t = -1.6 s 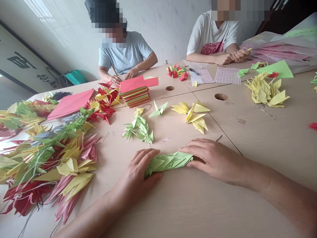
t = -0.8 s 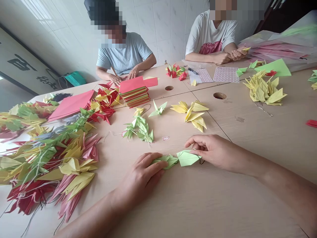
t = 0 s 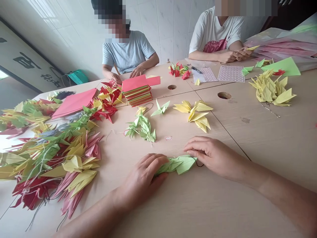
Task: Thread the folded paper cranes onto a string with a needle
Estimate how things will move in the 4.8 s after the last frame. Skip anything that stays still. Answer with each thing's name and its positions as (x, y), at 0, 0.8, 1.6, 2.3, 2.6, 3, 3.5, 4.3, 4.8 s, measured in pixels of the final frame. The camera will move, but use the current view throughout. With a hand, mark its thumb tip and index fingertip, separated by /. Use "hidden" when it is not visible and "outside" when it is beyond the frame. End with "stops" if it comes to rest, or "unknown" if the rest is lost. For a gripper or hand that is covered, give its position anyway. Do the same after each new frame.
stack of green paper cranes on dark string: (176, 165) (173, 166) (166, 168) (164, 166) (166, 161) (169, 162) (169, 163) (170, 158) (170, 155)
left hand: (164, 172)/(170, 163) (165, 173)/(171, 160) (161, 177)/(160, 164) (153, 178)/(154, 162) (151, 172)/(150, 157) (144, 153)/(152, 154) (147, 150)/(154, 160) (151, 153)/(153, 160) (146, 150)/(150, 153)
right hand: (188, 150)/(184, 156) (182, 169)/(171, 162) (176, 172)/(168, 167) (180, 169)/(168, 167) (182, 164)/(170, 162) (186, 167)/(175, 165) (187, 166)/(174, 165) (187, 161)/(176, 161) (188, 157)/(177, 157)

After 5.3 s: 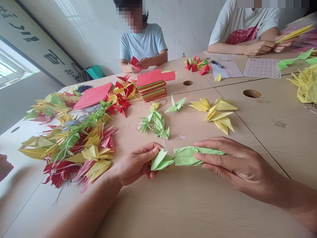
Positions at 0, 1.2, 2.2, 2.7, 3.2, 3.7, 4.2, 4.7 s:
stack of green paper cranes on dark string: (185, 157) (188, 166) (184, 166) (188, 170) (178, 173) (253, 85) (270, 82) (280, 67)
left hand: (161, 149)/(162, 155) (187, 189)/(184, 146) (168, 165)/(169, 150) (167, 171)/(171, 169) (178, 173)/(178, 173) (167, 154)/(167, 147) (169, 151)/(167, 143) (173, 155)/(175, 149)
right hand: (209, 161)/(195, 159) (198, 183)/(185, 147) (203, 160)/(194, 148) (195, 175)/(186, 152) (181, 179)/(184, 172) (245, 98)/(242, 98) (265, 83)/(275, 72) (241, 82)/(244, 72)

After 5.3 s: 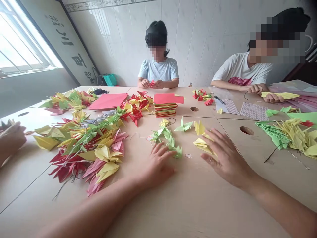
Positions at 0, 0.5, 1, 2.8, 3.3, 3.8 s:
green paper cranes on white string: (166, 139) (173, 147) (169, 145) (184, 156) stops
yellow paper cranes on black string: (164, 122) (164, 122) (164, 122) (161, 133) (157, 142) (151, 132)
left hand: (176, 170)/(178, 153) (163, 157)/(172, 147) (179, 173)/(182, 179) (157, 147)/(163, 148) (160, 137)/(154, 140) (160, 117)/(156, 121)
right hand: (200, 154)/(198, 137) (213, 145)/(209, 129) (184, 170)/(181, 169) unknown

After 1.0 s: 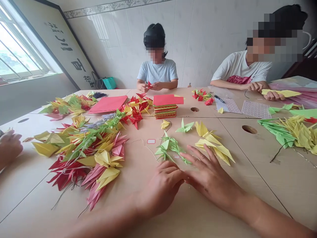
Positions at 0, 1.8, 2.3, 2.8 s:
green paper cranes on white string: (171, 148) (187, 159) stops
yellow paper cranes on black string: (165, 124) (162, 135) (158, 145) (152, 134)
left hand: (182, 177)/(185, 184) (159, 150)/(164, 151) (161, 140)/(155, 143) (160, 119)/(157, 123)

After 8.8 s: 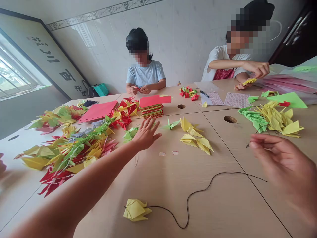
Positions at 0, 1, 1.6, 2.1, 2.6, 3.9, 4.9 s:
bunch of yellow paper cranes: (194, 135) (186, 125) (179, 143) (179, 142) (177, 141) (173, 147) (173, 146)
folded yellow paper crane: hidden (170, 154) (171, 151) (171, 154) (165, 151) (169, 169) (165, 160)
small stack of yellow paper cranes: (202, 144) (202, 144) (187, 160) (184, 164) stops
left hand: (162, 135)/(162, 123) (170, 162)/(171, 161) (169, 160)/(173, 152) (166, 157)/(165, 157) (161, 150)/(162, 141) (163, 166)/(174, 149) (164, 155)/(170, 149)
right hand: (244, 145)/(241, 138) (183, 129)/(181, 121) (191, 151)/(185, 143) (190, 151)/(185, 147) (195, 149)/(185, 145) (185, 148)/(177, 147) (183, 161)/(179, 156)

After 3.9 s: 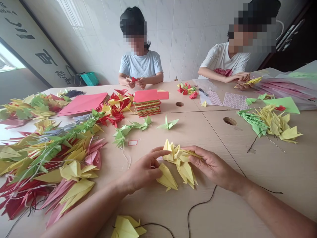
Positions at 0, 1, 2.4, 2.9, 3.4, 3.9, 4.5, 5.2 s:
bunch of yellow paper cranes: (171, 151) (172, 151) (164, 144) (166, 149) (166, 153) (165, 153) (176, 158) (176, 165)
folded yellow paper crane: (167, 177) (164, 169) (162, 171) (162, 171) (162, 171) (162, 171) (162, 171) hidden
folded yellow paper crane: (190, 155) (189, 147) hidden (201, 148) stops
left hand: (160, 174)/(173, 154) (163, 162)/(168, 153) (163, 151)/(166, 147) (163, 154)/(164, 150) (165, 156)/(165, 154) (165, 157)/(163, 155) (170, 166)/(162, 148) (177, 174)/(171, 153)
right hand: (188, 155)/(177, 152) (184, 168)/(178, 161) (192, 163)/(183, 154) (185, 163)/(181, 162) (183, 166)/(178, 164) (190, 156)/(183, 156) (190, 163)/(194, 165) (187, 171)/(186, 174)

